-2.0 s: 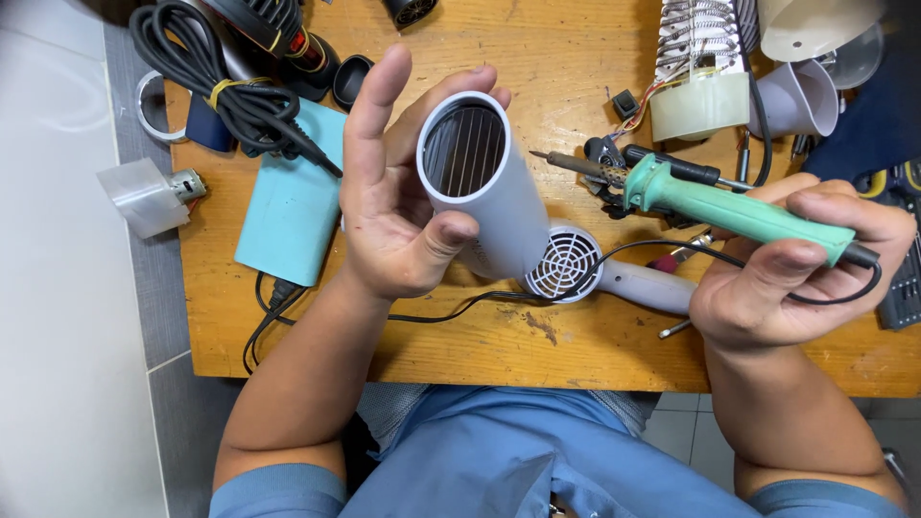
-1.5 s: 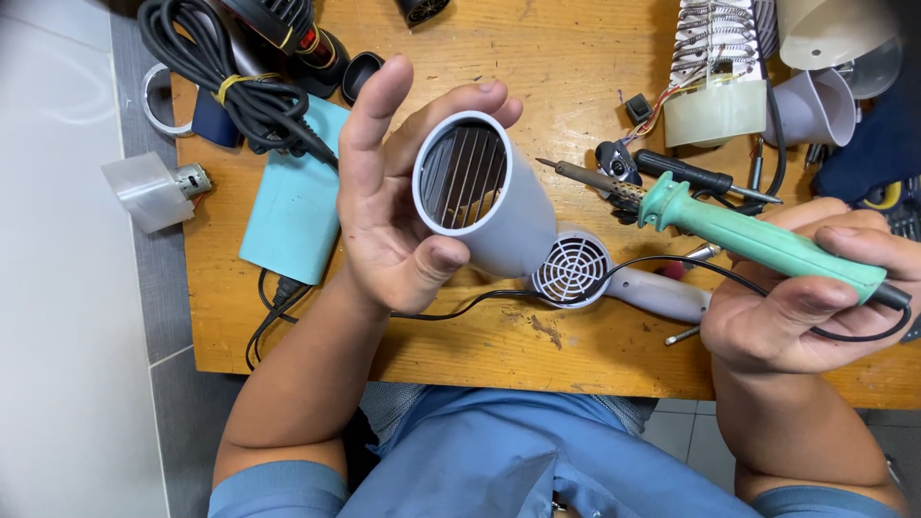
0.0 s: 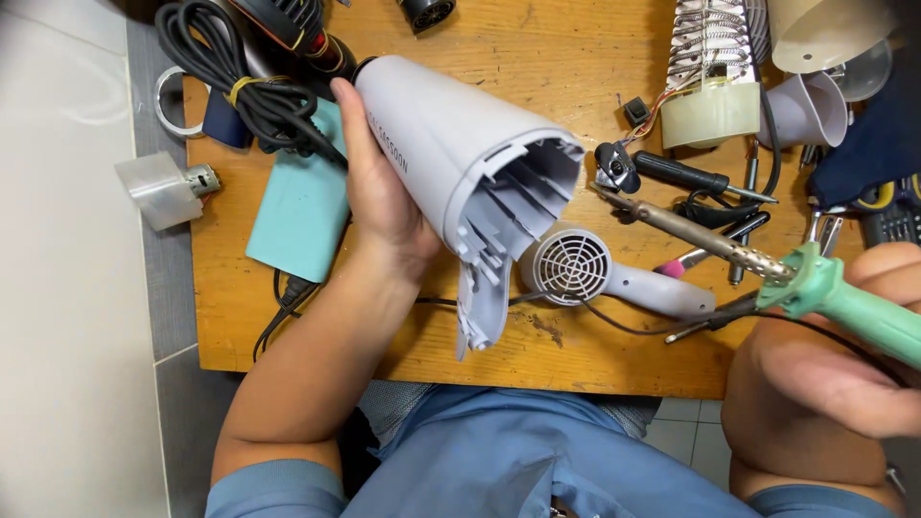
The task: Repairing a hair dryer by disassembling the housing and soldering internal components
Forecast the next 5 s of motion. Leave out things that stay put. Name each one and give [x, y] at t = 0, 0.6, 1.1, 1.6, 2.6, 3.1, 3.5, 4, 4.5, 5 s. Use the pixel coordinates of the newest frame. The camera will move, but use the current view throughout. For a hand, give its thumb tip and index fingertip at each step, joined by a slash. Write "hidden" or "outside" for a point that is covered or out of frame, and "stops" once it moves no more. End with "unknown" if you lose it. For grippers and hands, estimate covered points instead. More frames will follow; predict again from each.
lavender hair dryer housing: [458, 155] [460, 150] [508, 171] [536, 238] [562, 228] [538, 207] stops
green-handled soldering iron: [820, 285] [765, 192] [626, 125] stops
round black wire grille: hidden hidden hidden hidden [665, 273] [578, 226] [591, 229] [575, 223] [581, 247] [572, 221]
left hand: [333, 85]/[426, 80] [372, 81]/[435, 84] [372, 82]/[438, 86] [505, 347]/[436, 198] [589, 295]/[570, 185] [584, 280]/[510, 150] [590, 288]/[525, 156] [576, 273]/[551, 173] [568, 282]/[548, 171] [565, 282]/[548, 170]
right hand: outside/[862, 345] [748, 287]/[788, 280] [622, 261]/[629, 208] [649, 205]/[560, 195] [645, 268]/[770, 182] [563, 214]/[589, 190] [599, 187]/[601, 180] [569, 289]/[573, 188] [551, 298]/[577, 214] [539, 285]/[571, 198]

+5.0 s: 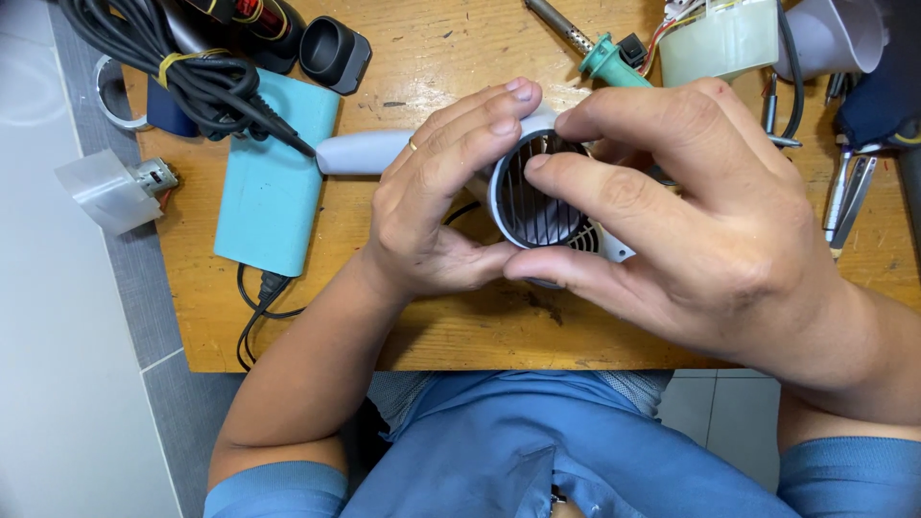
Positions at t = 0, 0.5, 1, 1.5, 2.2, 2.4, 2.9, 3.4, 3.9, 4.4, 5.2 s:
lavender hair dryer housing: [507, 176] [501, 173] [502, 165] [503, 163] [507, 173] [511, 169] [480, 131] [347, 82] [478, 125] [509, 147] [471, 163]
round black wire grille: [544, 191] [542, 190] [541, 182] [540, 185] [554, 190] [570, 183] [839, 31] [906, 119] [705, 129] [672, 153] [698, 157]
left hand: [543, 262]/[511, 131] [538, 265]/[492, 142] [539, 255]/[530, 176] [538, 252]/[529, 177] [562, 253]/[496, 151] [561, 246]/[493, 139] [508, 235]/[388, 130] [130, 101]/outside [392, 60]/[448, 45] [423, 67]/[482, 80] [430, 70]/[486, 92]
right hand: [511, 270]/[542, 163] [500, 266]/[547, 140] [510, 273]/[589, 101] [532, 255]/[598, 88] [545, 262]/[555, 188] [586, 250]/[580, 182] [865, 38]/[784, 64] [920, 148]/outside [714, 152]/[771, 82] [678, 169]/[740, 111] [715, 174]/[769, 140]

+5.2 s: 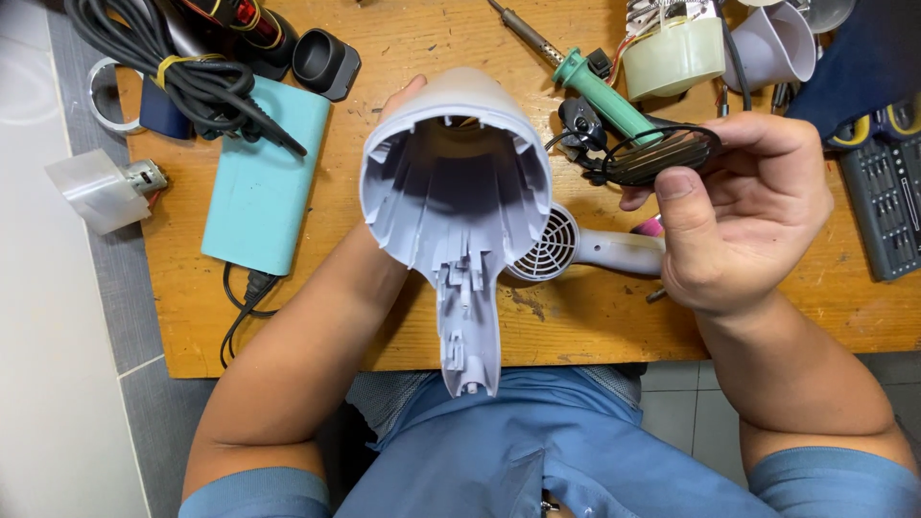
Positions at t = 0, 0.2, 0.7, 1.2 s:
lavender hair dryer housing: [456, 165] [492, 162] [526, 143] [547, 174]
round black wire grille: [659, 154] [669, 160] [708, 213] hidden
left hand: [419, 80]/[470, 99] [422, 81]/[472, 104] [408, 80]/[452, 72] [440, 93]/[473, 94]
right hand: [674, 169]/[718, 138] [680, 173]/[722, 147] [687, 259]/[726, 232] [648, 228]/[624, 226]

